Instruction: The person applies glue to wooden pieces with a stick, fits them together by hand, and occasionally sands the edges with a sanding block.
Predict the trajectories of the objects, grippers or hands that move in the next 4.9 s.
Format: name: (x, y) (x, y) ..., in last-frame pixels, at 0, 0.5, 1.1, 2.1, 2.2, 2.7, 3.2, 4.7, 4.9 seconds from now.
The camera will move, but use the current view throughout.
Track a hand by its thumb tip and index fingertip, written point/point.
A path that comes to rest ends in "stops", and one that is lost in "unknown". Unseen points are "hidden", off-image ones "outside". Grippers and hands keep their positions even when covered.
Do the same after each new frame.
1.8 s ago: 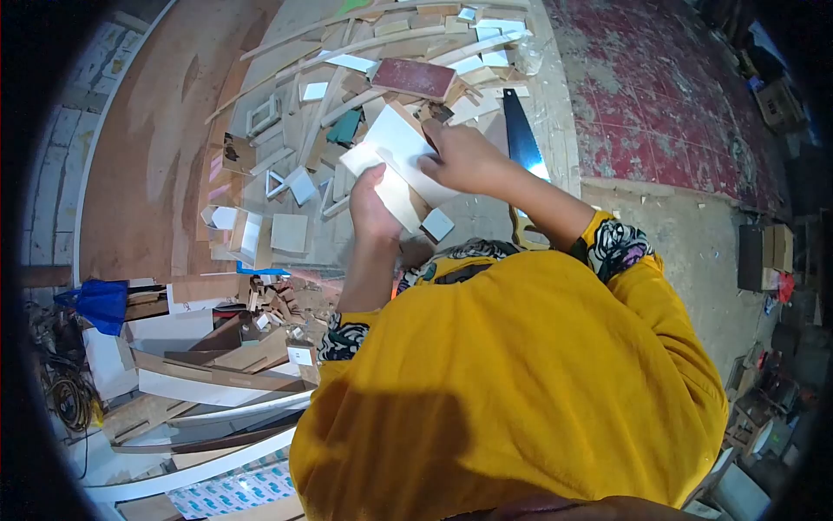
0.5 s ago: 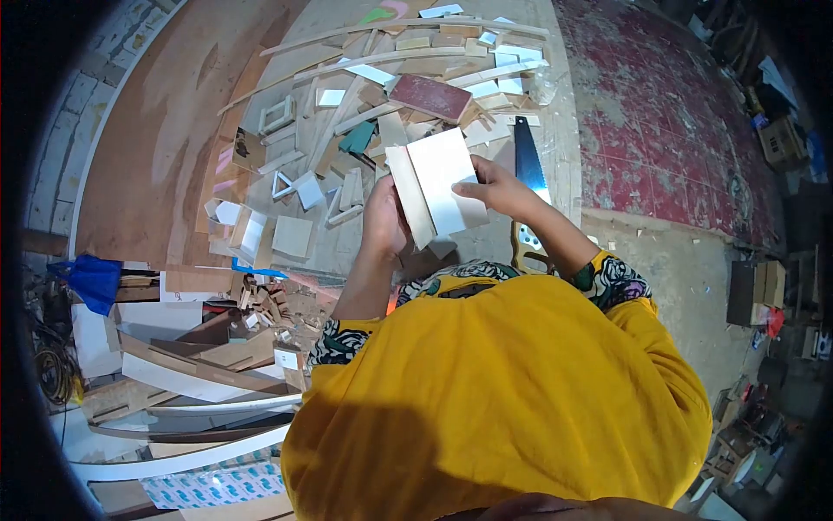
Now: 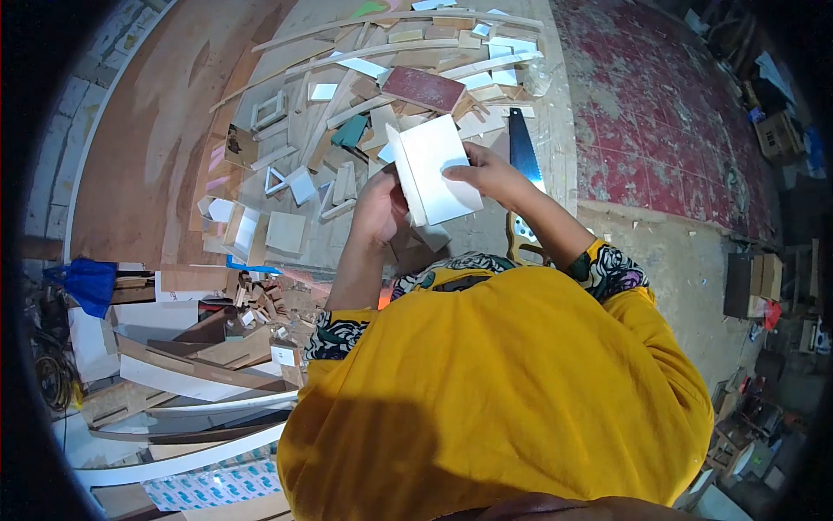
white-faced wooden block: (440, 169) (478, 198) (432, 179) (428, 160) (426, 157) (422, 175) (414, 169) (421, 154) (402, 169)
thin plywood panel: (405, 176) (450, 156) (429, 143) (468, 180) (464, 177) (458, 191) (450, 174) (453, 142) (430, 150)
left hand: (399, 167)/(415, 155) (425, 160)/(433, 153) (409, 150)/(395, 141) (458, 191)/(394, 127) (455, 191)/(390, 126) (447, 197)/(401, 149) (441, 192)/(384, 141) (430, 173)/(387, 129) (426, 184)/(444, 183)
right hand: (443, 173)/(443, 156) (463, 154)/(439, 159) (473, 160)/(457, 145) (472, 154)/(467, 120) (473, 155)/(473, 120) (468, 169)/(469, 138) (459, 187)/(463, 146) (482, 135)/(455, 156) (470, 156)/(455, 141)

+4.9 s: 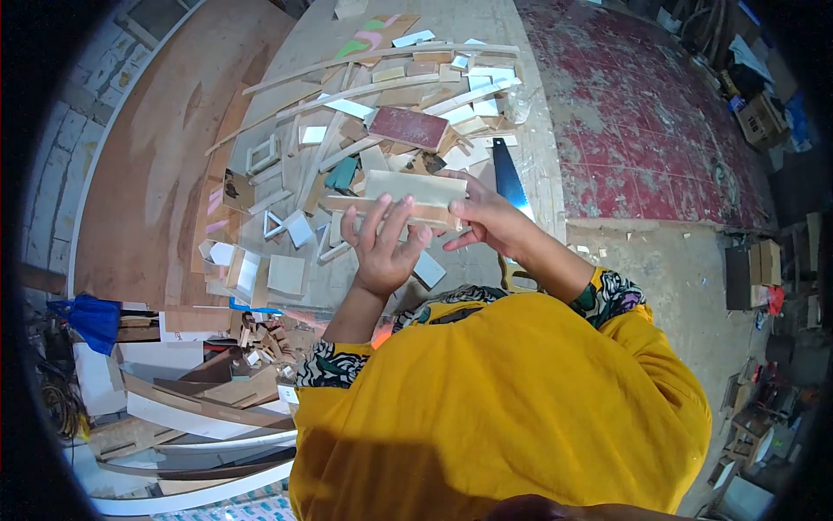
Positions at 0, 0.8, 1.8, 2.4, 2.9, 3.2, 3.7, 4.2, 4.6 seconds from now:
white-faced wooden block: (391, 214) (404, 201) (379, 228) (388, 223) (386, 222) (380, 225) (371, 268) (385, 250) (381, 233)
thin plywood panel: (415, 193) (420, 157) (411, 195) (407, 190) (401, 187) (408, 195) (393, 246) (400, 221) (447, 195)
left hand: (414, 225)/(430, 224) (394, 244)/(380, 192) (376, 224)/(391, 198) (367, 202)/(385, 190) (358, 202)/(384, 186) (360, 209)/(376, 194) (364, 257)/(371, 248) (380, 248)/(388, 237) (376, 227)/(381, 216)
right hand: (452, 197)/(439, 181) (453, 245)/(464, 149) (443, 224)/(433, 213) (438, 214)/(428, 195) (442, 244)/(426, 204) (440, 249)/(425, 206) (425, 256)/(422, 233) (416, 239)/(412, 229) (458, 206)/(451, 201)

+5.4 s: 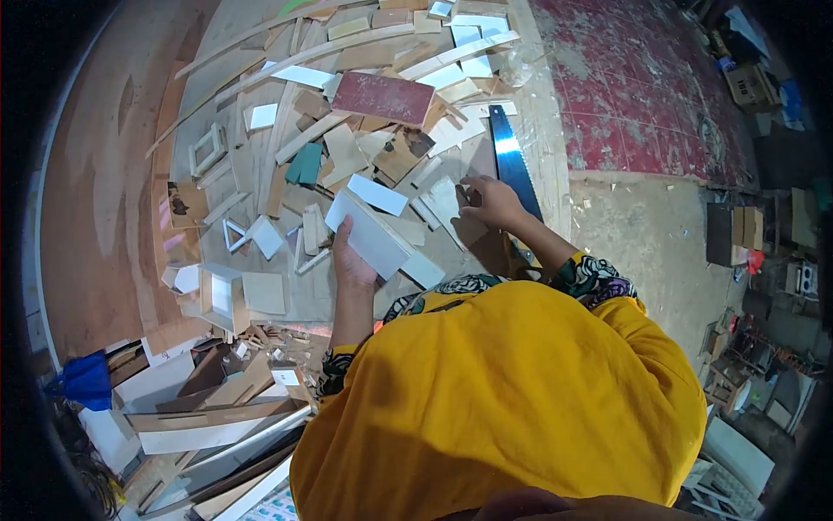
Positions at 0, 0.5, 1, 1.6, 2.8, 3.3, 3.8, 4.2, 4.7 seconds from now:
white-faced wooden block: (368, 233) (357, 267) (358, 283) (369, 300) (417, 276) (423, 294) (433, 294) (438, 291) (441, 289)
wooden glue applicator stick: hidden hidden hidden hidden (547, 64) (539, 57) (540, 50) stops
left hand: (347, 218)/(356, 206) (332, 251)/(345, 238) (332, 270)/(344, 256) (335, 287)/(354, 268) (391, 247)/(425, 239) (396, 271)/(422, 259) (406, 273)/(429, 262) (412, 270)/(433, 262) (415, 266)/(435, 260)
right hand: (465, 210)/(466, 181) (506, 217)/(508, 206) (520, 257)/(521, 252) (416, 340)/(411, 314) (534, 203)/(536, 183) (534, 54)/(533, 49) (533, 48)/(530, 44) stops

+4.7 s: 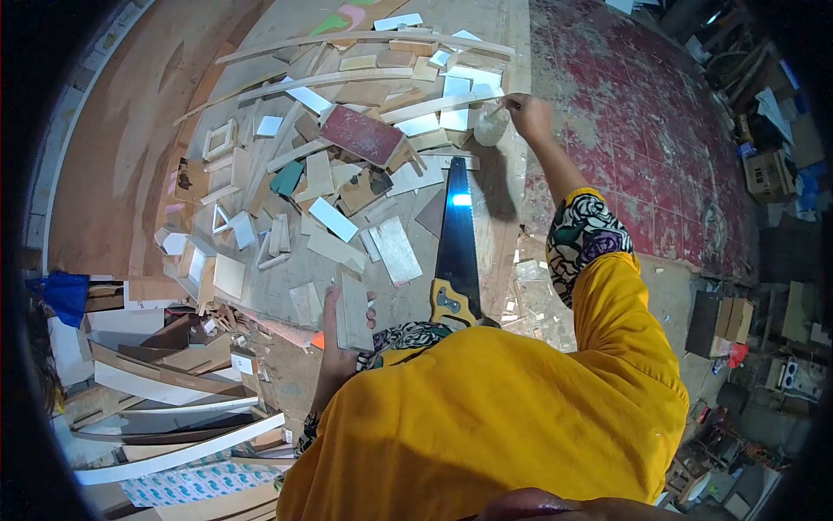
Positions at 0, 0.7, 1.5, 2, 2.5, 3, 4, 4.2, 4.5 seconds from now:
wooden glue applicator stick: (498, 109) (500, 113) (499, 115) (503, 114) (507, 115) (502, 116) (512, 118) (519, 120) (507, 119)
right hand: (505, 102)/(506, 98) (501, 96)/(505, 96) (501, 117)/(502, 112) (506, 107)/(511, 105) (519, 104)/(518, 107) (510, 104)/(514, 104) (524, 104)/(524, 109) (537, 108)/(534, 113) (517, 102)/(520, 104)

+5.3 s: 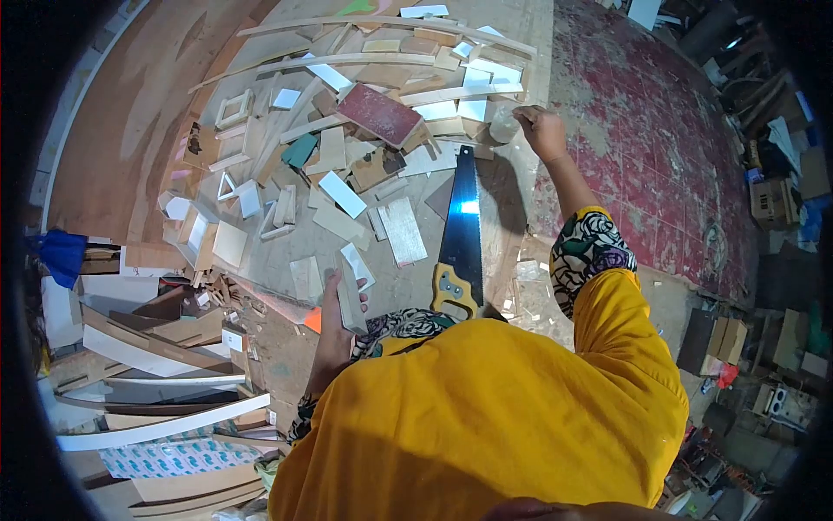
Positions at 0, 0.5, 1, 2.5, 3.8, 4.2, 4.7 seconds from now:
white-faced wooden block: (350, 294) (349, 293) (353, 269) (348, 268) (349, 243) (341, 242) (331, 224)
thin plywood panel: (402, 232) (402, 232) (402, 232) (399, 216) (386, 226) (390, 220) (360, 193)
left hand: (334, 271)/(351, 270) (333, 267)/(348, 267) (347, 250)/(342, 245) (331, 249)/(344, 246) (335, 229)/(353, 209) (326, 232)/(347, 208) (311, 201)/(334, 184)
right hand: (518, 116)/(516, 111) (525, 105)/(526, 101) (530, 109)/(530, 105) (410, 241)/(414, 205) (383, 271)/(399, 274) (386, 257)/(399, 258) (375, 275)/(366, 240)

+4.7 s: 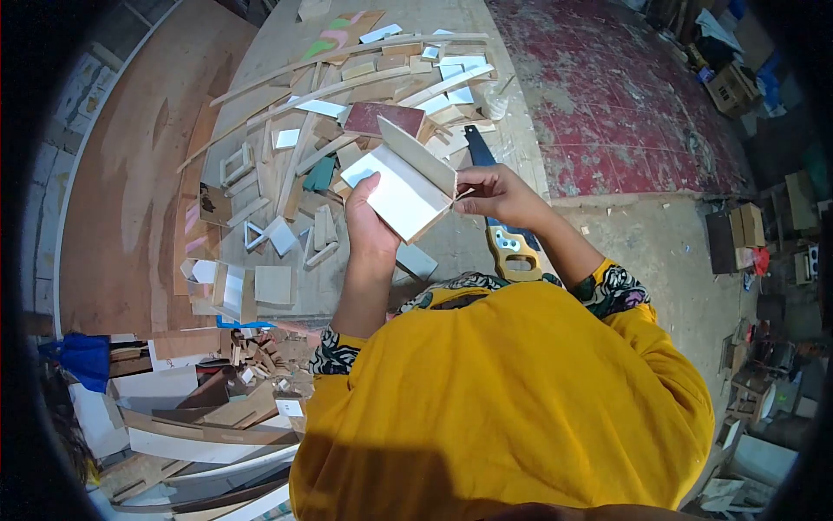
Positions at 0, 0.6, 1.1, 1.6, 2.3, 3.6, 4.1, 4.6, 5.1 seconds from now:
white-faced wooden block: (397, 193) (388, 193) (399, 197) (402, 196) (388, 191) (419, 212) (393, 189) (399, 192) (405, 198)
thin plywood panel: (418, 156) (421, 170) (438, 170) (434, 164) (405, 149) (443, 179) (438, 153) (444, 172) (440, 181)
left hand: (376, 173)/(388, 160) (381, 190)/(385, 168) (404, 206)/(396, 180) (389, 183)/(401, 165) (362, 174)/(381, 153) (407, 182)/(437, 159) (392, 200)/(384, 168) (404, 205)/(392, 165) (393, 191)/(407, 168)
right hand: (458, 215)/(440, 188) (471, 215)/(442, 185) (465, 206)/(453, 187) (459, 188)/(443, 181) (447, 208)/(436, 182) (484, 256)/(433, 134) (476, 207)/(441, 140) (462, 201)/(448, 178) (455, 175)/(435, 172)

